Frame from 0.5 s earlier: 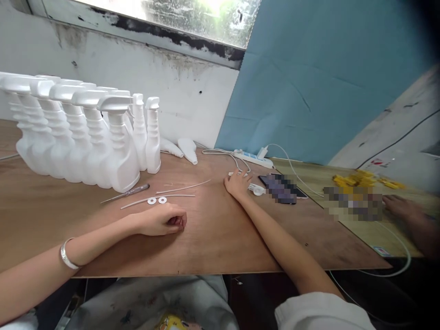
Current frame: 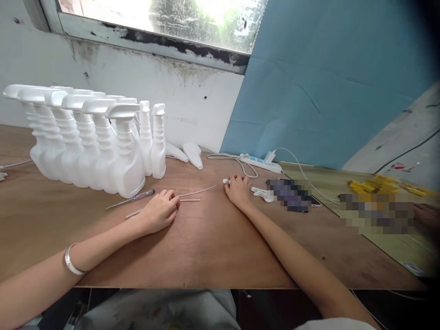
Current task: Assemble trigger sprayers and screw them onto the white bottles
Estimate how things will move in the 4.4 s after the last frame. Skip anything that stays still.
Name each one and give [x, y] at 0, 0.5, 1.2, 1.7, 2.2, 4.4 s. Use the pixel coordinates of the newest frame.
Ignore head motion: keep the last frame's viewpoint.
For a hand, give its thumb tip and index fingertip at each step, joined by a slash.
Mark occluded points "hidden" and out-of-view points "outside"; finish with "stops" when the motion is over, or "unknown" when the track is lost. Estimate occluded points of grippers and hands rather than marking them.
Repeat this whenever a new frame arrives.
white trigger sprayer head: [229, 182] [222, 180] [190, 202] [184, 207] [183, 217] [181, 221]
small white ring gasket: hidden hidden [168, 206] [177, 191] [182, 217] hidden
left hand: [176, 208]/[177, 209] [173, 206]/[173, 205] [172, 207]/[168, 206] [182, 193]/[173, 193] [189, 214]/[184, 214] [183, 243]/[183, 239]
right hand: [228, 183]/[230, 179] [224, 183]/[225, 178] [188, 209]/[191, 199] [182, 215]/[187, 208] [173, 227]/[182, 216] [182, 236]/[187, 226]

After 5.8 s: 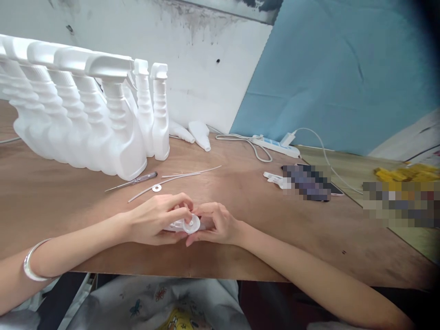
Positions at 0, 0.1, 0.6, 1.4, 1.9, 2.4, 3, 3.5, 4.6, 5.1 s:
white trigger sprayer head: [187, 225] [190, 226] [198, 231] [196, 223] [197, 222] [197, 219] [196, 220] stops
thin white dip tube: [192, 173] [192, 173] [192, 173] [202, 168] [229, 158] [229, 165] [231, 163] [234, 160] [239, 154] [234, 151]
left hand: [184, 232]/[188, 224] [183, 231]/[192, 224] [200, 238]/[202, 232] [195, 234]/[200, 225] [196, 233]/[198, 214] [198, 227]/[202, 213] [196, 228]/[202, 214] [196, 228]/[201, 218] [192, 227]/[199, 219] [197, 233]/[200, 228]
right hand: [191, 247]/[196, 216] [201, 241]/[196, 212] [217, 179]/[210, 173] [225, 178]/[222, 179] [214, 186]/[212, 186] [208, 195]/[210, 194] [208, 194]/[210, 193] [208, 196]/[209, 195] [203, 207]/[207, 200] [200, 211]/[203, 208]

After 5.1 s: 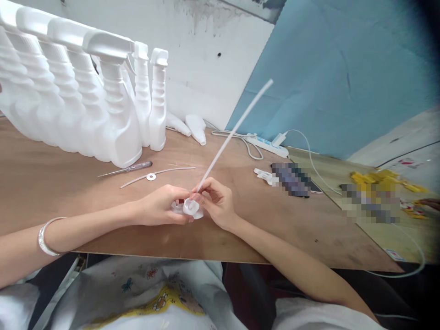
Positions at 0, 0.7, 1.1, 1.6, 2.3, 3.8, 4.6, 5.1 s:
thin white dip tube: [230, 136] [227, 128] [233, 129] [252, 135] [232, 130] [232, 135] [240, 156] [233, 144]
left hand: [190, 218]/[193, 214] [190, 219]/[191, 215] [189, 220]/[191, 216] [189, 219]/[192, 216] [195, 223]/[193, 216] [194, 221]/[190, 215] [194, 220]/[190, 216] [192, 218]/[184, 215]
right hand: [194, 197]/[197, 195] [192, 197]/[195, 199] [194, 199]/[197, 201] [194, 201]/[196, 205] [192, 204]/[198, 206] [199, 195]/[192, 196] [209, 186]/[196, 188] [203, 156]/[211, 150]

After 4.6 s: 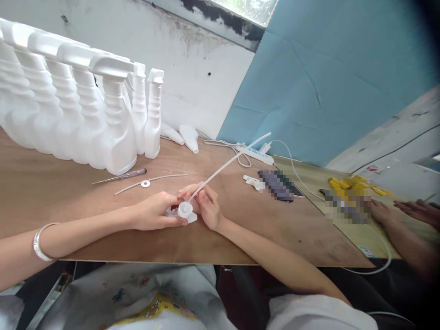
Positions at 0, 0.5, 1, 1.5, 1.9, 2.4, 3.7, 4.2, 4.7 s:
white trigger sprayer head: [184, 213] [185, 214] [184, 213] [184, 213] [185, 213] [184, 214] [183, 212] [185, 213] [173, 192]
thin white dip tube: [228, 163] [222, 153] [221, 149] [222, 149] [220, 150] [220, 154] [191, 198] hidden hidden
white plastic bottle body: [189, 137] [189, 137] [189, 137] [192, 139] [199, 140] [218, 115] hidden [215, 146] hidden
left hand: [187, 223]/[183, 219] [185, 221]/[178, 219] [186, 223]/[180, 220] [186, 223]/[180, 220] [185, 222]/[180, 220] [185, 224]/[181, 220] [184, 223]/[179, 218] [187, 220]/[188, 216] [184, 187]/[178, 188]
right hand: [201, 190]/[189, 193] [196, 163]/[204, 158] [193, 151]/[199, 153] [196, 153]/[207, 145] [196, 153]/[207, 148] [220, 126]/[216, 131] [196, 161]/[186, 151] [196, 187]/[188, 182] [202, 173]/[197, 168]

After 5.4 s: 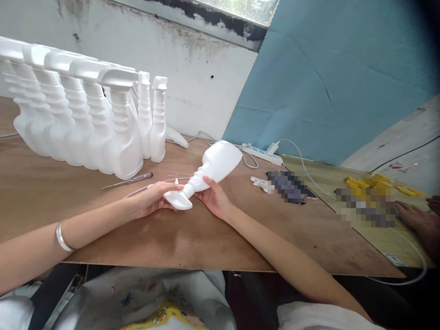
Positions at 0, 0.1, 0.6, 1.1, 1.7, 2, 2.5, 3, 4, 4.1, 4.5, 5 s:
white trigger sprayer head: [177, 198] [178, 198] [177, 196] [175, 181] [170, 186] [168, 187] [168, 191] [169, 191] [166, 187] [170, 191] [161, 179] [161, 178]
white plastic bottle body: [217, 165] [217, 165] [218, 166] [231, 165] [229, 165] [225, 165] [226, 164] [225, 164] [224, 164] [223, 163] [220, 159] [218, 162]
left hand: [185, 187]/[188, 191] [186, 188]/[187, 191] [182, 191]/[186, 182] [175, 175]/[177, 172] [182, 182]/[184, 187] [187, 192]/[190, 186] [186, 189]/[190, 194] [187, 190]/[191, 195] [189, 196]/[189, 203] [189, 201]/[186, 203] [177, 176]/[178, 189] [174, 174]/[172, 187]
right hand: [203, 177]/[198, 173] [204, 176]/[197, 173] [205, 176]/[199, 173] [207, 176]/[203, 173] [201, 182]/[198, 177] [202, 181]/[198, 177] [201, 183]/[200, 179] [201, 183]/[199, 179] [201, 183]/[199, 180] [200, 183]/[198, 179] [204, 185]/[203, 170] [230, 168]/[236, 154]

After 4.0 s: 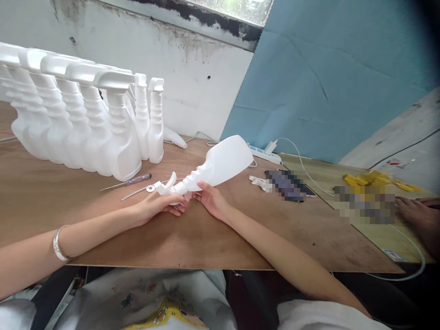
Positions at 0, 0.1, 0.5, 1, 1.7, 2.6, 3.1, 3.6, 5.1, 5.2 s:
white trigger sprayer head: [164, 188] [168, 192] [159, 180] [158, 179] [162, 179] [161, 180] [161, 177] hidden [184, 202] [196, 203]
white plastic bottle body: [221, 163] [221, 163] [216, 159] [215, 161] [212, 167] [212, 167] [211, 168] [211, 169] [227, 187] [230, 184]
left hand: [187, 196]/[187, 203] [187, 201]/[184, 203] [175, 176]/[176, 189] [171, 174]/[170, 187] [181, 185]/[170, 200] [176, 177]/[179, 189] [179, 179]/[172, 192] unknown
right hand: [198, 183]/[196, 180] [198, 183]/[196, 179] [202, 184]/[201, 170] [227, 167]/[233, 153] [232, 162]/[230, 157] [232, 163]/[231, 156] [231, 163]/[229, 157] [230, 162]/[226, 159] [193, 197]/[187, 183] [201, 191]/[195, 183]

